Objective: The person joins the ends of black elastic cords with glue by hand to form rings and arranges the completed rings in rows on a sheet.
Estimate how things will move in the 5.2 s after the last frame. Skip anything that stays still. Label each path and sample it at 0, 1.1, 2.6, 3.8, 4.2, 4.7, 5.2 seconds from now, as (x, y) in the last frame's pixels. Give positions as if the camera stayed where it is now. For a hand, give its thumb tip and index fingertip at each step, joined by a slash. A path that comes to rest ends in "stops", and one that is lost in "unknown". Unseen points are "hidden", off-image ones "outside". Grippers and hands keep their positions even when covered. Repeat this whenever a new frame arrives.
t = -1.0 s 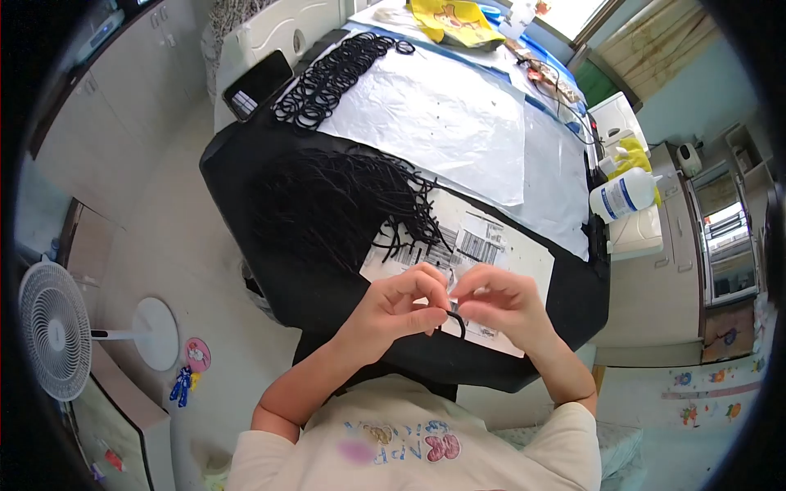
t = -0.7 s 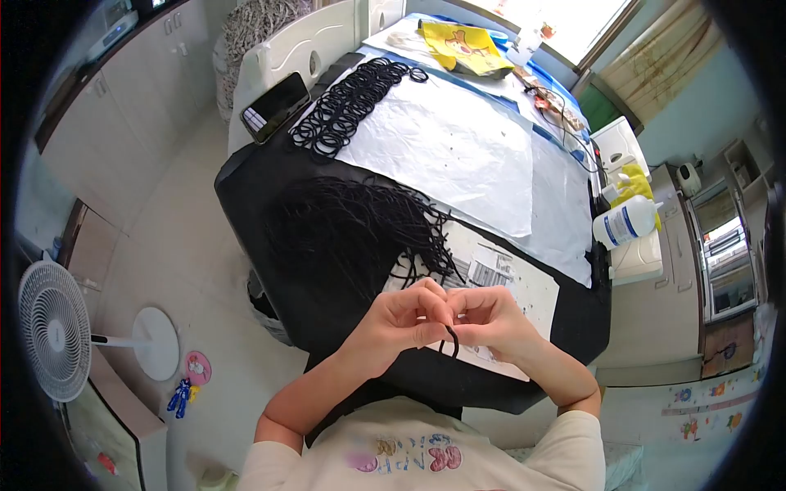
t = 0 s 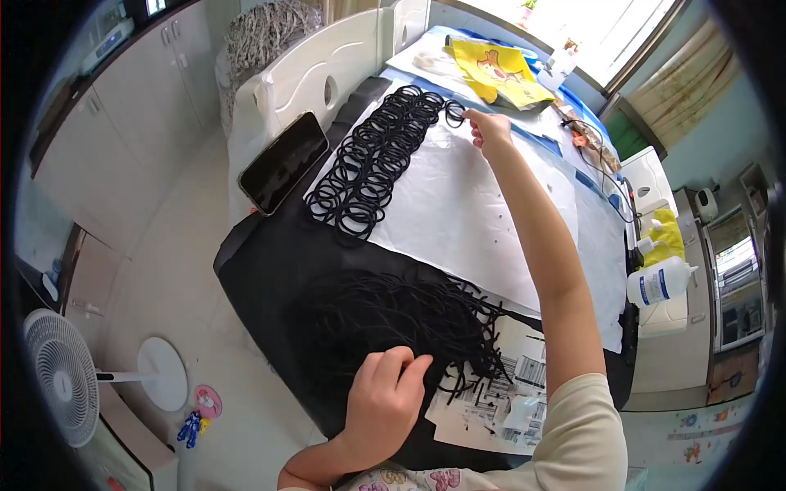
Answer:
black elastic cord: hidden hidden (527, 433) (526, 440) (521, 446) stops
left hand: (416, 376)/(427, 360) (426, 409)/(423, 411) (509, 441)/(517, 435) (513, 444)/(514, 441) stops
right hand: (461, 113)/(471, 118) (470, 340)/(449, 311) (535, 421)/(538, 413) (533, 429)/(538, 423) (531, 438)/(527, 432) stops

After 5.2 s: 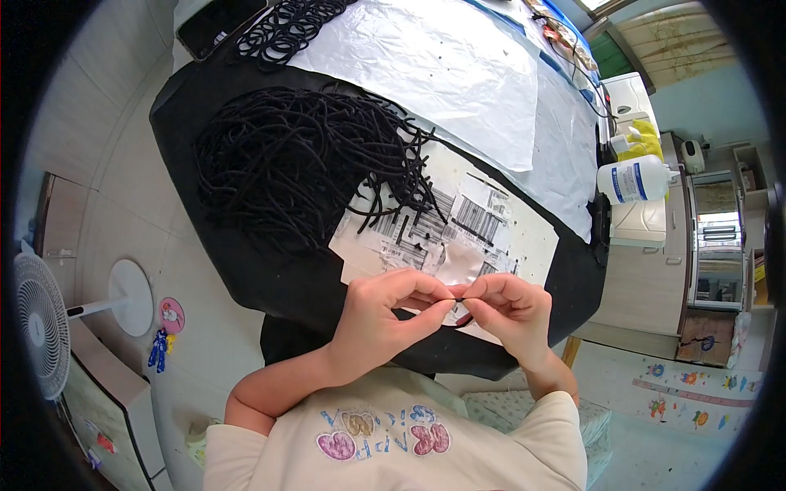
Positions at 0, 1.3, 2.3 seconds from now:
black elastic cord: (458, 314) (451, 308) outside
left hand: (443, 304)/(444, 296) (444, 309)/(447, 280) (350, 214)/(344, 191)
right hand: (470, 303)/(463, 291) (472, 301)/(467, 290) outside

